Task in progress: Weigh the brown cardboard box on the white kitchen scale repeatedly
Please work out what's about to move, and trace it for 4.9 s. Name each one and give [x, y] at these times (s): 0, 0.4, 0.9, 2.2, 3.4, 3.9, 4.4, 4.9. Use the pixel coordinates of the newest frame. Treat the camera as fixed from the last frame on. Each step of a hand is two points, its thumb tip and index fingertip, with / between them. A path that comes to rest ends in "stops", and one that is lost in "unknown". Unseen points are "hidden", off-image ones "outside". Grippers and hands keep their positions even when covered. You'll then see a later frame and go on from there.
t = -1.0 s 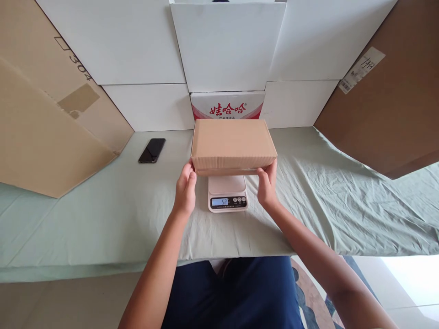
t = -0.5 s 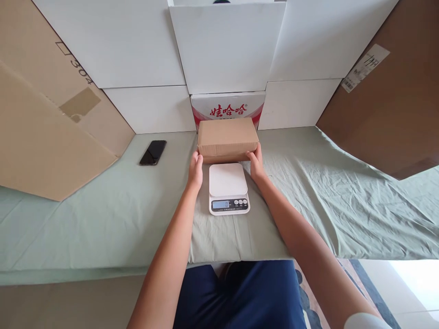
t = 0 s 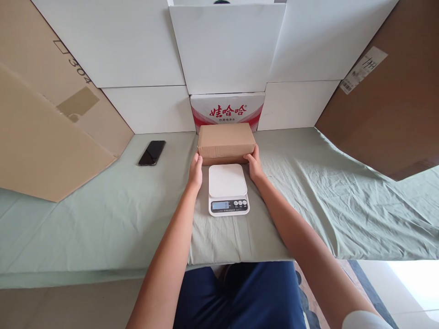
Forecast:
small brown cardboard box: [226, 143] [227, 144] [227, 144] [227, 144] [227, 143] [227, 143] [226, 137] [228, 153]
left hand: [200, 155]/[204, 147] [199, 155]/[203, 146] [199, 155]/[203, 147] [194, 154]/[196, 147] [198, 154]/[202, 147] [199, 154]/[203, 147] [196, 154]/[199, 144] [188, 188]/[191, 167]
right hand: [245, 157]/[246, 144] [245, 157]/[247, 145] [245, 158]/[246, 143] [251, 156]/[254, 142] [247, 157]/[250, 142] [245, 157]/[246, 142] [245, 155]/[251, 136] [250, 177]/[261, 153]

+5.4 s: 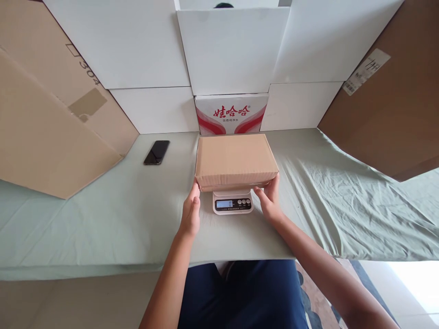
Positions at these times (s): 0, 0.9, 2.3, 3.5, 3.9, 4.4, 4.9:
right hand: [255, 186]/[268, 163] [255, 186]/[268, 165] [287, 172]/[283, 168] [289, 171]/[282, 168] [283, 171]/[279, 166] [277, 171]/[275, 166] [273, 171]/[272, 170]

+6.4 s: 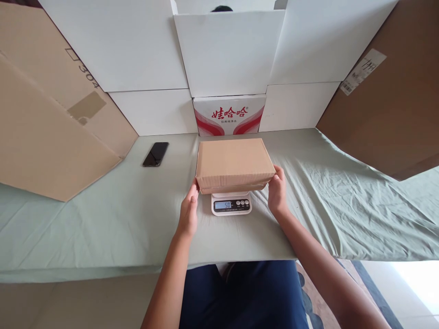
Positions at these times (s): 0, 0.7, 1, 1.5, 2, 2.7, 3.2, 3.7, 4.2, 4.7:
small brown cardboard box: [235, 164] [234, 165] [234, 165] [234, 165] [234, 165] [229, 135] [228, 143] stops
right hand: [273, 175]/[267, 168] [274, 175]/[268, 167] [274, 175]/[269, 167] [275, 175]/[268, 167] [271, 178]/[266, 168] [251, 146]/[254, 137] [249, 148]/[251, 143] [249, 148]/[251, 142] [255, 149]/[257, 142] [254, 149]/[256, 142]

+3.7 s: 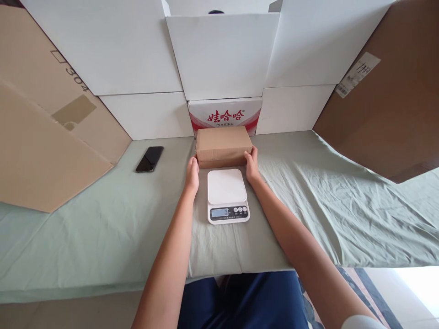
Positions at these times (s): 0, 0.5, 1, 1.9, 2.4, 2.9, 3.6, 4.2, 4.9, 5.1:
small brown cardboard box: [224, 147] [224, 147] [224, 147] [224, 147] [222, 145] [228, 159] [230, 170] stops
left hand: [194, 155]/[200, 152] [186, 155]/[190, 150] [189, 155]/[193, 151] [194, 155]/[201, 151] [195, 156]/[199, 151] [191, 191]/[195, 173] [193, 206]/[194, 184] [192, 204]/[193, 182] [188, 205]/[190, 181] [188, 205]/[190, 182]

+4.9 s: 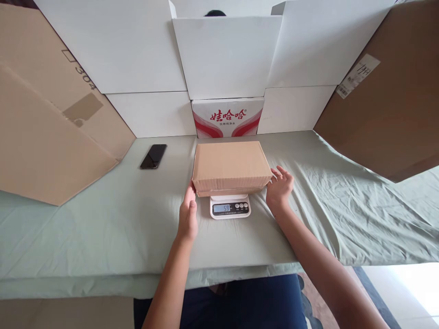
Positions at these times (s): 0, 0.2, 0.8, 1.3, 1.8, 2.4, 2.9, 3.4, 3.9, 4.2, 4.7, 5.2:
small brown cardboard box: [230, 168] [230, 168] [230, 168] [230, 168] [230, 168] [231, 168] [232, 143] [225, 144] [225, 146] [225, 146] [225, 145] [227, 152]
left hand: [192, 199]/[194, 178] [192, 199]/[193, 178] [191, 198]/[193, 178] [191, 198]/[193, 178] [191, 198]/[193, 178] [191, 199]/[194, 179] [192, 168]/[197, 157] [198, 153]/[202, 153] unknown
right hand: [287, 172]/[279, 168] [286, 171]/[278, 167] [285, 170]/[277, 168] [285, 170]/[277, 168] [283, 170]/[276, 167] [274, 174]/[268, 167] [261, 158]/[259, 157] [246, 149]/[247, 149] [250, 149]/[251, 145] [250, 152]/[249, 144] [245, 154]/[245, 145] [250, 174]/[256, 155]

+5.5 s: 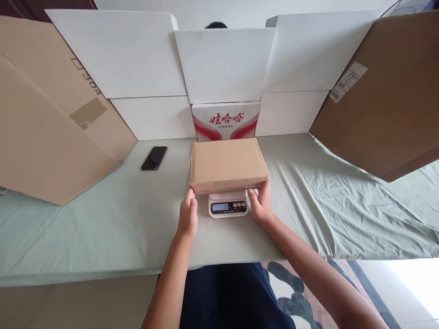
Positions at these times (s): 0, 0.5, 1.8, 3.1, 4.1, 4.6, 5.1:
right hand: [250, 189]/[256, 171] [250, 188]/[255, 173] [273, 176]/[274, 167] [272, 175]/[270, 167] [267, 178]/[264, 166] stops

